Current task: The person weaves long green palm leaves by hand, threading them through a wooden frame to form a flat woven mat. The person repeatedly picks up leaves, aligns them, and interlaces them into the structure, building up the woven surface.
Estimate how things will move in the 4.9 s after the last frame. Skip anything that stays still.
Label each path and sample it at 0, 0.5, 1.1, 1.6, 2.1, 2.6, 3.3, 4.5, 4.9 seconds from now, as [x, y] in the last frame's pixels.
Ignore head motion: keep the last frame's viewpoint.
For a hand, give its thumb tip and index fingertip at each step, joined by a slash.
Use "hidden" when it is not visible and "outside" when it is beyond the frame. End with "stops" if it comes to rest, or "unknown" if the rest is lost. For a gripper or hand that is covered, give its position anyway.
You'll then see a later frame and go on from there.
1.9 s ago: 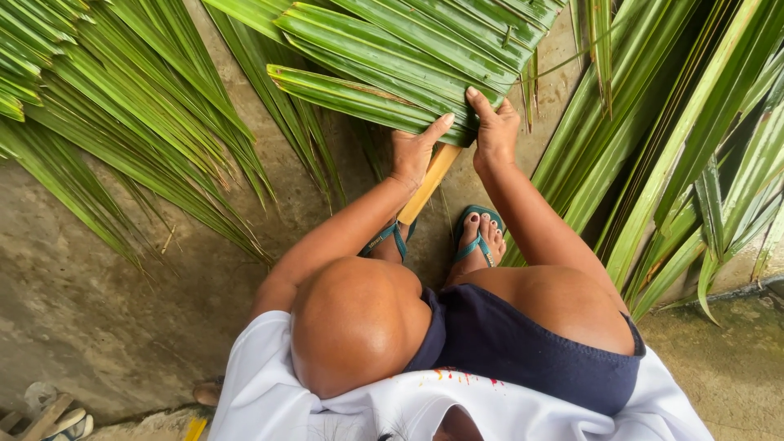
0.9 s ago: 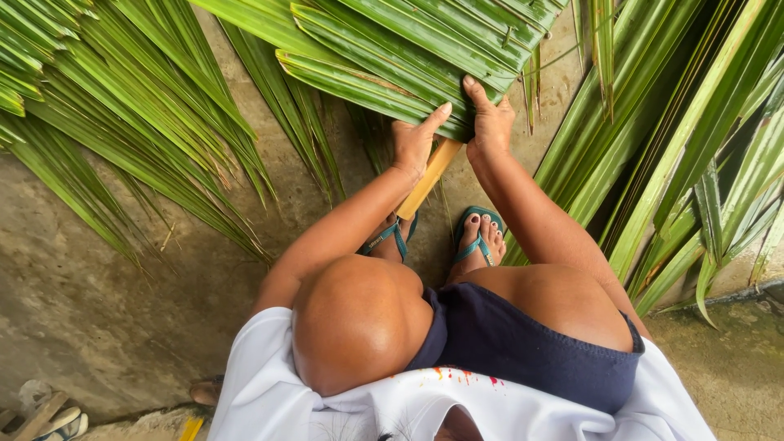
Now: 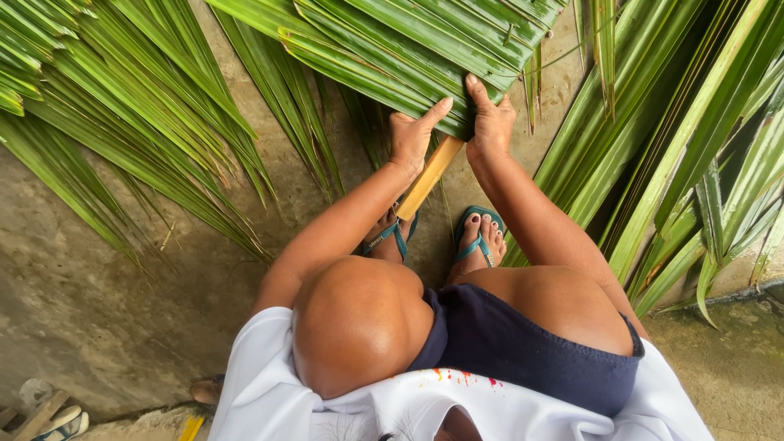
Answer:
woven palm leaf panel on a wooden slat: [439, 44] [438, 45] [437, 45] [437, 40] [436, 44] [423, 43] [417, 45] [427, 31] [426, 27]
left hand: [452, 101]/[410, 129] [453, 104]/[434, 96] [459, 95]/[441, 97] [456, 90]/[439, 92] [447, 97]/[421, 100] [439, 88]/[436, 96] [439, 89]/[435, 91] [434, 82]/[444, 81] [448, 69]/[444, 73]
right hand: [469, 79]/[506, 98] [475, 88]/[480, 87] [463, 91]/[470, 87] [462, 88]/[470, 88] [483, 115]/[490, 109] [438, 29]/[441, 27] [446, 16]/[447, 19] [457, 72]/[479, 71] [455, 70]/[471, 68]

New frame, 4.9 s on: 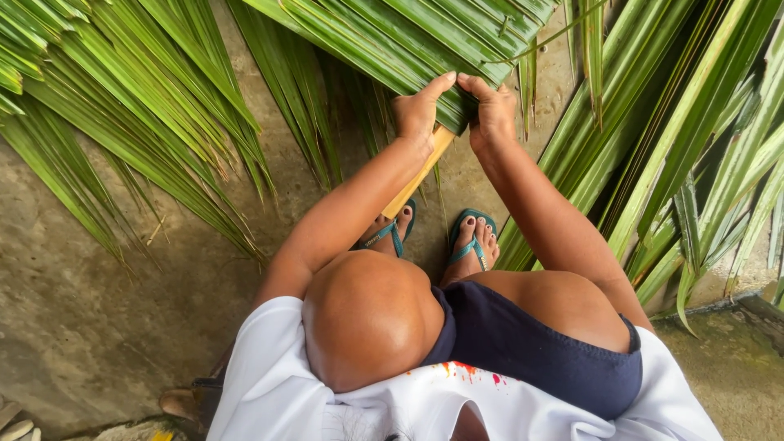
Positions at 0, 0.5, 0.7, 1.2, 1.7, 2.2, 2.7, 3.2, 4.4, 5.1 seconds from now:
woven palm leaf panel on a wooden slat: [435, 37] [441, 29] [442, 28] [459, 10] [456, 22] [455, 22] [457, 21] [457, 25] [443, 34] [443, 37]
thin palm stitching strip: [551, 37] [551, 52] [551, 57] [550, 71] [503, 96] [496, 106] [480, 107] [482, 82] [469, 76] [469, 78]
left hand: [454, 75]/[449, 80] [458, 73]/[447, 91] [459, 71]/[449, 87] [459, 84]/[435, 92] [462, 89]/[436, 92] [472, 79]/[443, 89] [477, 82]/[452, 85] [474, 78]/[448, 89] [447, 67]/[440, 70] [446, 71]/[440, 70]

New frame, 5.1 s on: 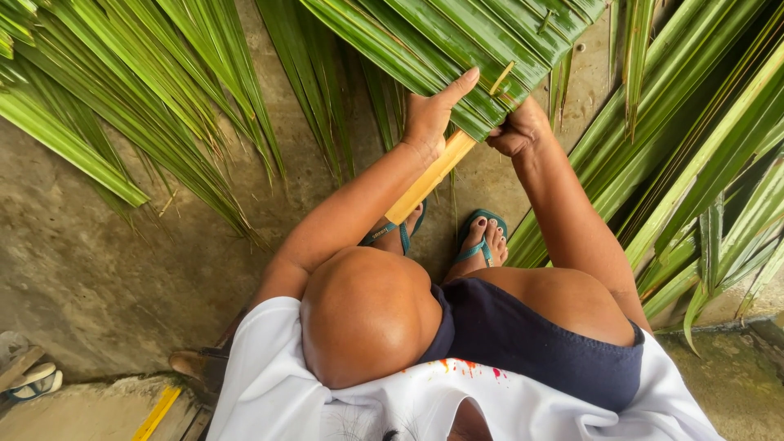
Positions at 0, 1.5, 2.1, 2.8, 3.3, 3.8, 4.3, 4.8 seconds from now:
woven palm leaf panel on a wooden slat: [478, 37] [479, 29] [479, 25] [481, 34] [453, 24] [452, 27] [479, 30] [465, 33]
thin palm stitching strip: [501, 80] [500, 92] [501, 90] [443, 170] [458, 138] stops
left hand: [478, 76]/[471, 72] [481, 79]/[474, 84] [484, 79]/[475, 87] [482, 77]/[464, 101] [466, 72]/[463, 73] [470, 76]/[469, 77] [443, 89]/[466, 93] [438, 109]/[434, 115]
right hand: [485, 85]/[502, 96] [489, 117]/[502, 109] [470, 137]/[469, 141] [385, 233]/[401, 245] [476, 27]/[483, 9] [496, 13]/outside [565, 62]/[556, 65] [522, 56]/[541, 74]

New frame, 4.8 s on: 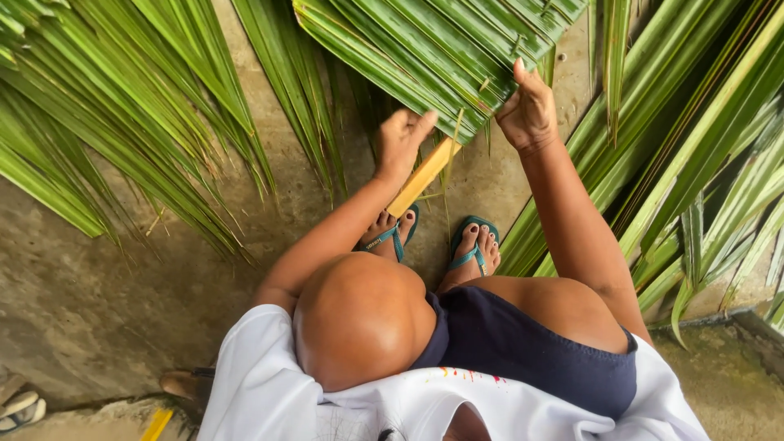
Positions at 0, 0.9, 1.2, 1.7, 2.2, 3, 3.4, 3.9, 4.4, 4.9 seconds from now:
woven palm leaf panel on a wooden slat: [456, 44] [463, 47] [461, 45] [449, 47] [444, 52] [459, 47] [474, 28] [469, 4] outside outside
left hand: [432, 118]/[428, 124] [419, 91]/[406, 106] [426, 80]/[405, 105] [427, 74]/[393, 105] [425, 82]/[389, 112] [414, 70]/[411, 89] [457, 188]/[447, 179] [457, 193]/[446, 189] [477, 194]/[449, 195] [481, 169]/[461, 166]
right hand: [511, 65]/[530, 82] [508, 79]/[530, 78] [505, 74]/[523, 71] [424, 62]/[432, 51] [447, 46]/[440, 49] [556, 131]/[546, 126] [524, 161]/[523, 146] [562, 33]/[581, 21] outside outside

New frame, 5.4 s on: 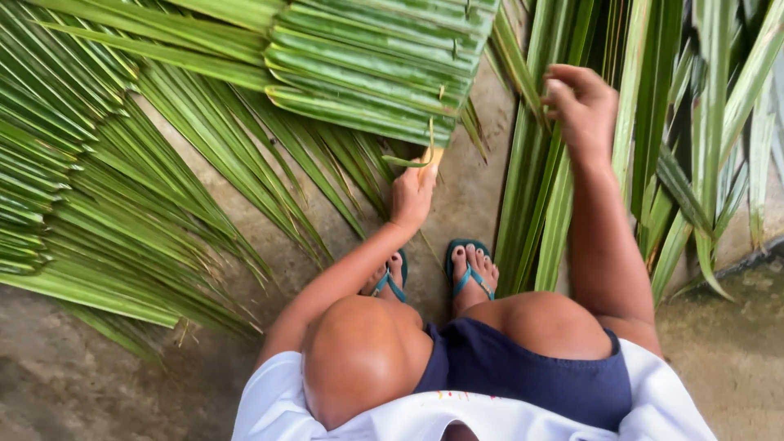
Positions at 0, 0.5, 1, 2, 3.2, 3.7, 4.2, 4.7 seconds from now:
woven palm leaf panel on a wooden slat: [374, 51] [378, 83] stops
long green palm leaf: [549, 147] [549, 147] [546, 177] [424, 225] [445, 222] [448, 214] [459, 212] [441, 227]
long green palm leaf: hidden hidden hidden hidden [543, 123] [543, 123] [553, 106] [579, 149]
left hand: [435, 170]/[427, 177] [417, 193]/[418, 179] [381, 180]/[385, 170] [378, 209]/[383, 207] [366, 193]/[359, 193] [361, 188]/[360, 201] [367, 189]/[364, 201] [360, 190]/[355, 203]
right hand: [554, 86]/[550, 69] [589, 93]/[584, 88] [588, 50]/[585, 50] [414, 244]/[426, 219] [475, 163]/[481, 169] [529, 70]/[564, 56] [543, 71]/[550, 56] [647, 79]/[575, 84]

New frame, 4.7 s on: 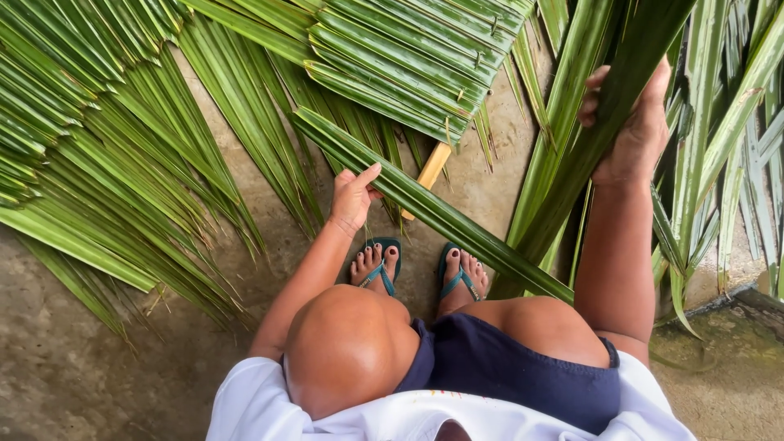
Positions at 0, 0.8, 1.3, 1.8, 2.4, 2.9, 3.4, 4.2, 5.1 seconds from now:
long green palm leaf: [447, 218] [452, 211] [439, 229] [445, 228] [419, 229] [420, 217] [419, 218] [473, 205] [461, 206]
long green palm leaf: [606, 116] [632, 119] [637, 124] [642, 131] [424, 204] [421, 197] [421, 199] [478, 192] [465, 192]
long blue-green palm leaf: hidden [615, 142] [602, 148] [588, 154] stops
left hand: [380, 168]/[373, 178] [375, 164]/[374, 171] [385, 174]/[384, 168] [381, 185]/[378, 178] [374, 196]/[371, 190] [389, 189]/[387, 184] [389, 185]/[385, 183] [390, 149]/[361, 167] [385, 150]/[359, 168]
right hand: [666, 70]/[602, 77] [657, 63]/[691, 60] unknown

